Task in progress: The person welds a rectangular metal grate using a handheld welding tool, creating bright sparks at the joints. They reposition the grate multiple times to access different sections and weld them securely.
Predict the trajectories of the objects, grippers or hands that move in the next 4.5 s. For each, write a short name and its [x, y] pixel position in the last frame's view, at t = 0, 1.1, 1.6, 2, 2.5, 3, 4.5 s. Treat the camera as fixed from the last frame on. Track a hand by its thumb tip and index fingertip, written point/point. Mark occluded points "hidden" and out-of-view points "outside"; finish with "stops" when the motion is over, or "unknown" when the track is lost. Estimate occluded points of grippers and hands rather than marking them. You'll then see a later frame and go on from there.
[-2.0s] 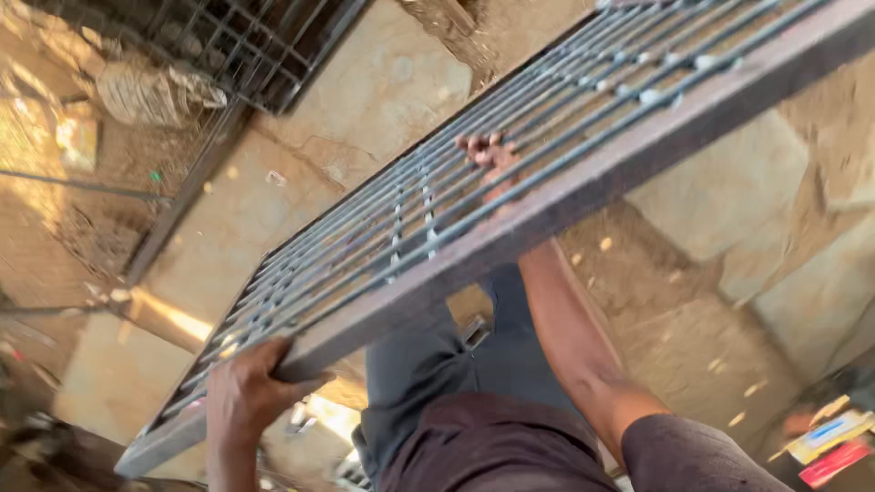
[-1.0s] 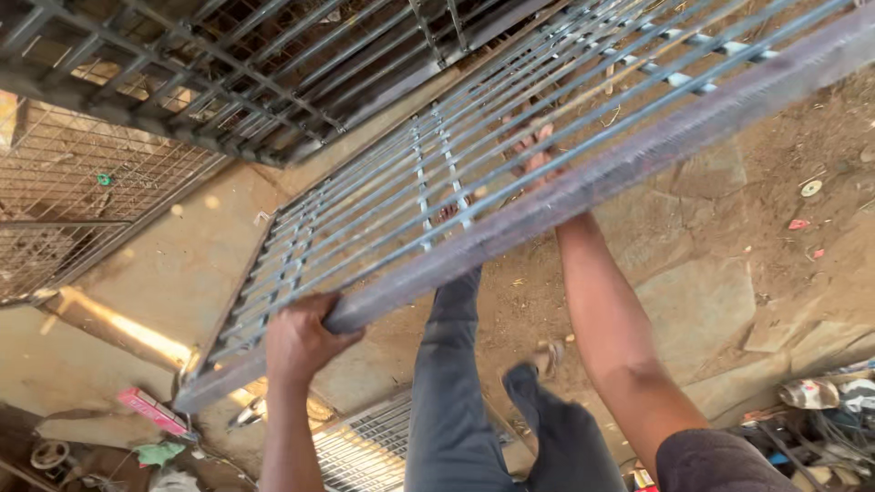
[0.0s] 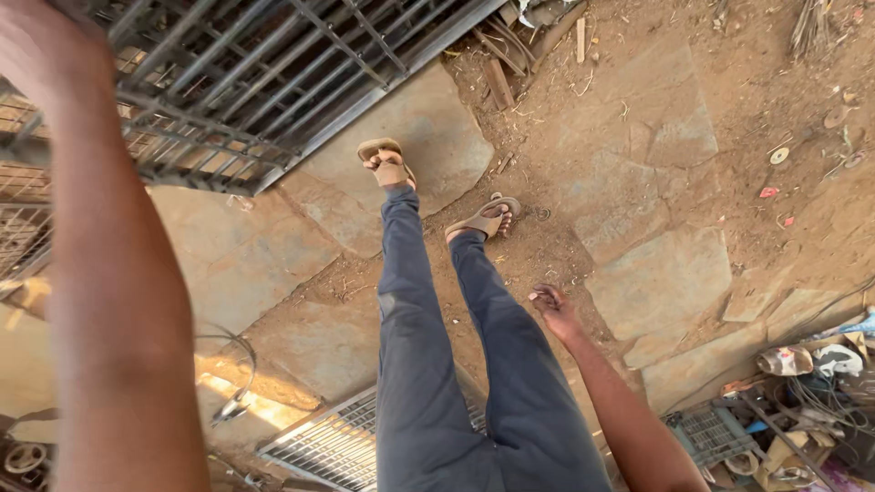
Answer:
right hand: [529, 296]/[531, 286] [590, 271]/[589, 264] [594, 261]/[597, 266] [589, 227]/[589, 219] [477, 166]/[509, 156] [388, 110]/[402, 94] outside

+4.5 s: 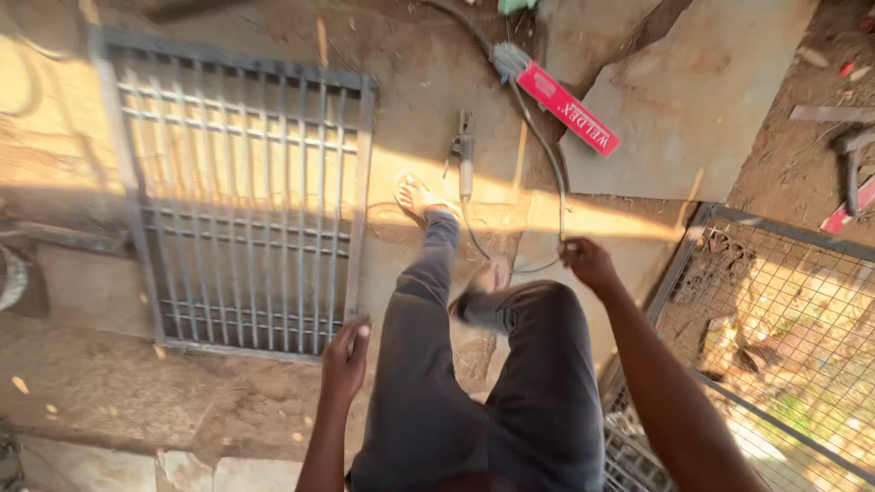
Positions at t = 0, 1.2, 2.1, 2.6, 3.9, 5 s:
pink Weldex electrode box: [565, 107] [594, 64] [636, 97] stops
welding electrode holder: [465, 153] [465, 153] [465, 153] [496, 122] [462, 9] [517, 112]
thin welding rod: hidden hidden [376, 223] [427, 128] [410, 64] [482, 92]
left hand: [367, 329]/[367, 318] [513, 34]/[516, 22] [331, 276]/[334, 271] [411, 182]/[411, 175] [380, 127]/[386, 140] [504, 172]/[496, 163]
right hand: [556, 249]/[562, 245] [578, 73]/[588, 49] [477, 154]/[496, 148] [478, 129]/[485, 137] [474, 35]/[459, 20] [515, 142]/[516, 109]

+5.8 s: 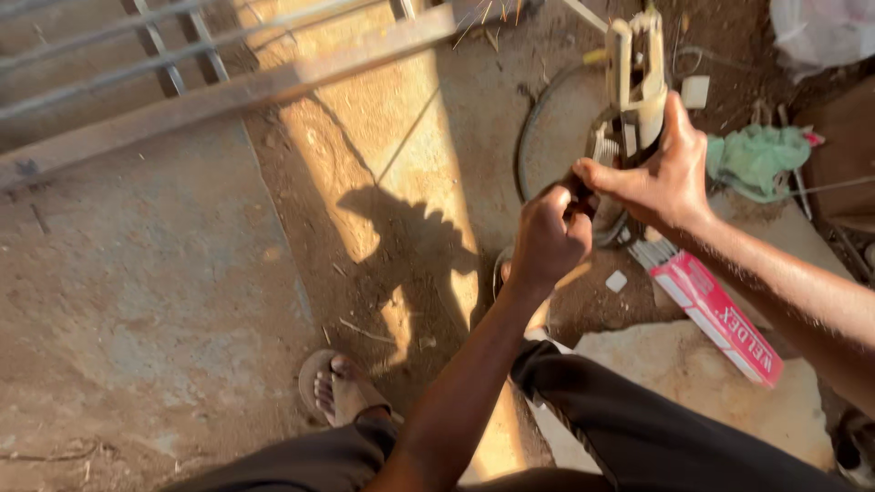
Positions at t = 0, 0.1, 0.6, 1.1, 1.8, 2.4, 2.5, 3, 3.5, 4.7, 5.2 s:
welding electrode holder: [629, 120] [646, 114] [636, 116] [645, 109] [695, 105] [651, 113] [652, 114] [651, 109] [654, 108] [646, 105] [645, 112]
thin welding rod: [584, 12] [592, 12] [584, 4] outside outside outside outside outside outside [593, 0] [584, 1]
left hand: [581, 207]/[584, 200] [585, 204]/[585, 196] [582, 208]/[588, 197] [584, 205]/[589, 194] [613, 205]/[604, 161] [607, 214]/[593, 203] [607, 214]/[593, 205] [608, 213]/[597, 199] [607, 214]/[594, 190] [602, 210]/[590, 195] [600, 212]/[589, 196]
right hand: [590, 160]/[642, 114] [591, 158]/[641, 106] [589, 157]/[640, 111] [596, 152]/[643, 103] [652, 132]/[691, 96] [601, 154]/[649, 113] [602, 156]/[648, 114] [602, 154]/[649, 115] [605, 153]/[649, 116] [599, 150]/[644, 109] [597, 157]/[640, 115]

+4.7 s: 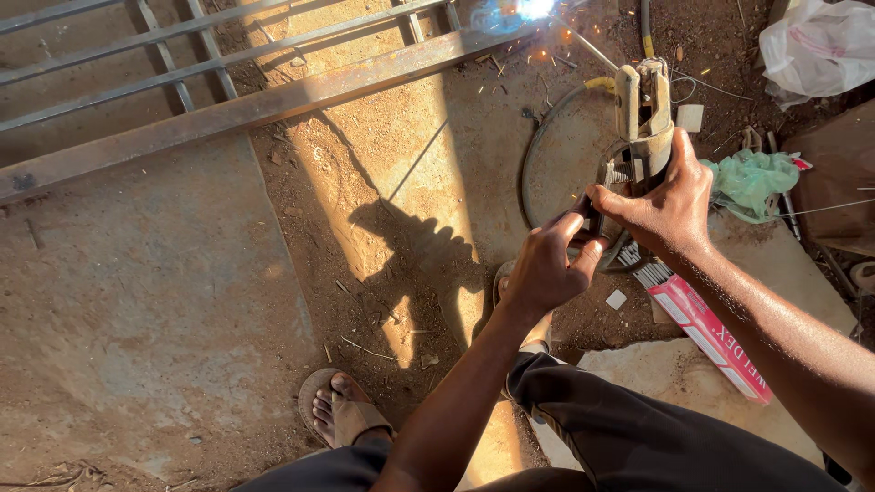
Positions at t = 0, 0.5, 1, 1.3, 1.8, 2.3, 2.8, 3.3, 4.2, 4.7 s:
welding electrode holder: [640, 145] [640, 151] [631, 149] [633, 149] [624, 147] [625, 139] [624, 130] stops
thin welding rod: [591, 48] [582, 48] [572, 49] [569, 47] [562, 44] [563, 37] [561, 33] stops
left hand: [599, 242]/[587, 227] [597, 244]/[586, 228] [592, 242]/[580, 232] [593, 241]/[583, 216] [586, 239]/[572, 228] [588, 234]/[577, 217] [586, 227]/[572, 216] [585, 221]/[572, 211] stops
right hand: [596, 185]/[638, 148] [593, 192]/[635, 153] [589, 192]/[629, 151] [589, 190]/[628, 149] [582, 186]/[621, 145] [581, 179]/[620, 138] [581, 174]/[619, 133] [577, 166]/[616, 124] stops

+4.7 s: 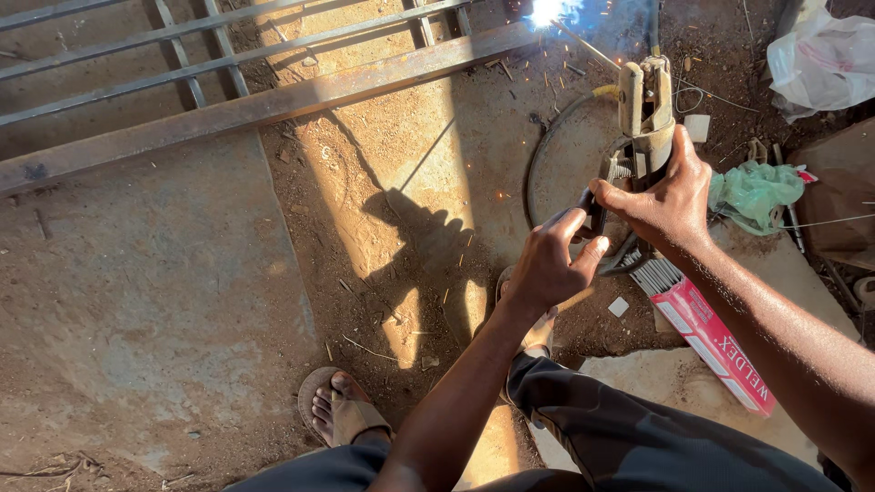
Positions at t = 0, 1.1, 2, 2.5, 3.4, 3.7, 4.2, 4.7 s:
welding electrode holder: [643, 142] [653, 136] [658, 134] [661, 136] [666, 131] [674, 133] [672, 132] [671, 115]
thin welding rod: [588, 45] [600, 42] [602, 41] [606, 45] [613, 37] [621, 29] [618, 37] [619, 20]
left hand: [604, 241]/[588, 218] [608, 239]/[591, 205] [610, 241]/[597, 214] [614, 242]/[599, 212] [614, 237]/[597, 198] [615, 239]/[597, 201] [617, 239]/[603, 202] [618, 228]/[596, 189]
right hand: [599, 181]/[639, 143] [603, 177]/[642, 135] [609, 174]/[648, 133] [610, 177]/[652, 134] [615, 168]/[656, 128] [617, 171]/[661, 130] [618, 171]/[662, 129] [616, 157]/[660, 112]

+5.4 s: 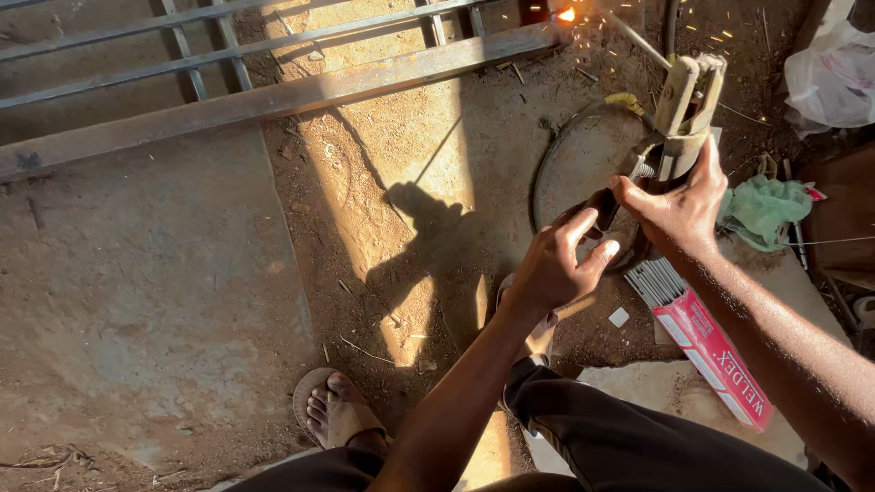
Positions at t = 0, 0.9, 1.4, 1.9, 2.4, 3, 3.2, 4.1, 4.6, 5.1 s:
welding electrode holder: [677, 141] [419, 119] outside outside outside outside outside outside outside outside
thin welding rod: [638, 41] hidden hidden outside outside outside outside outside outside outside
left hand: [614, 244]/[595, 207] [7, 227]/outside [64, 351]/[19, 385] [50, 331]/[3, 360] [42, 328]/outside [40, 325]/outside [44, 327]/[0, 357] [43, 328]/[2, 359] [37, 333]/outside [43, 328]/[2, 359]
right hand: [615, 179]/[662, 136] [376, 190]/[392, 107] outside outside outside outside outside outside outside outside

